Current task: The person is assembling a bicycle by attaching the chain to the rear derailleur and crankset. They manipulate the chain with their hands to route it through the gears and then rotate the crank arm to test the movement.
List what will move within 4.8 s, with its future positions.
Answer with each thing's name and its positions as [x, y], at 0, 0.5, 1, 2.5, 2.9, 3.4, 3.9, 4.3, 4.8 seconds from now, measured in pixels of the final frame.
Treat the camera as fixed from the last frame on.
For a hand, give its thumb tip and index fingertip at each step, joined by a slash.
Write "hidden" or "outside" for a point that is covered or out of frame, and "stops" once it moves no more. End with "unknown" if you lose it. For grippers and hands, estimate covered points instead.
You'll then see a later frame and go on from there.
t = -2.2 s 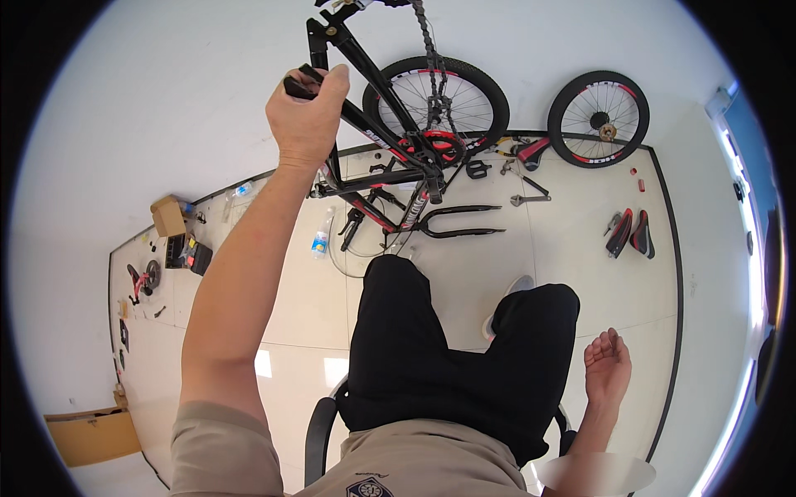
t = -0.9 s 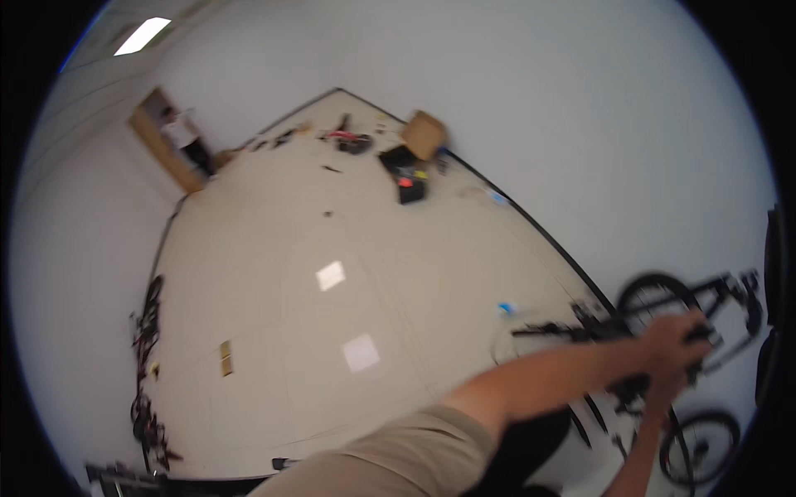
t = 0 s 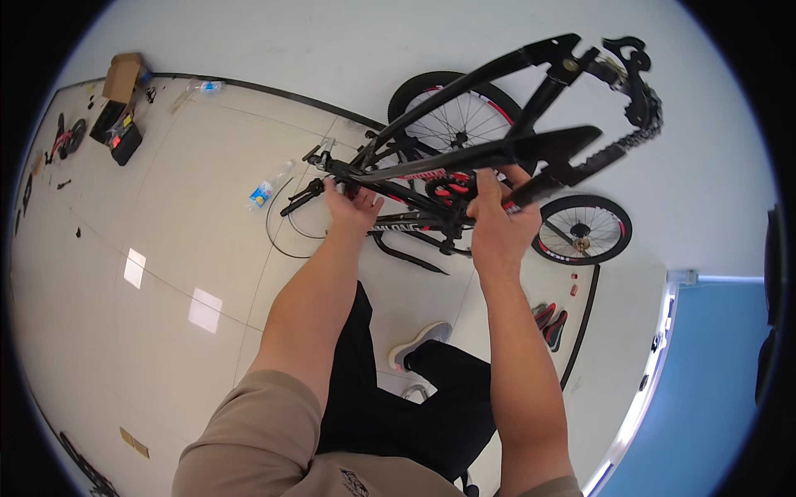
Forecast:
black and red bicycle frame: [435, 184] [460, 202] [474, 219] [439, 245] [438, 246] [439, 247] [412, 241] stops
left hand: [332, 176]/[360, 175] [361, 162]/[382, 159] [473, 204]/[487, 214] [445, 249]/[452, 240] [445, 247]/[451, 250] [458, 254]/[453, 237] [399, 240]/[397, 234] [405, 245]/[403, 241] [403, 244]/[401, 241]
right hand: [481, 170]/[485, 164] [569, 199]/[569, 192] [616, 319]/[615, 309] [472, 271]/[468, 262] [469, 276]/[469, 265] [467, 276]/[462, 268] [500, 284]/[492, 288] [509, 271]/[502, 272] [501, 266]/[496, 261]

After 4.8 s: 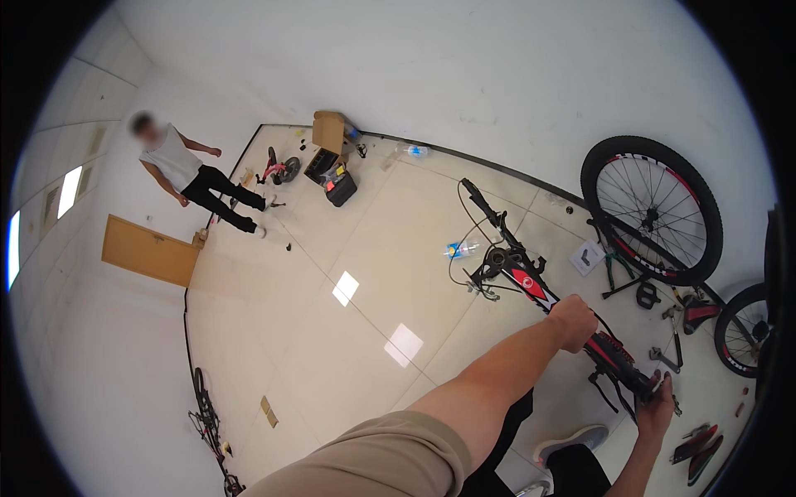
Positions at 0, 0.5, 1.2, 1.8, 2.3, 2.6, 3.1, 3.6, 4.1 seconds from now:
left hand: [574, 338]/[575, 334] [571, 337]/[571, 332] [567, 331]/[569, 321] [568, 330]/[567, 316] [569, 330]/[569, 316] [567, 328]/[567, 324] [573, 335]/[576, 329] stops

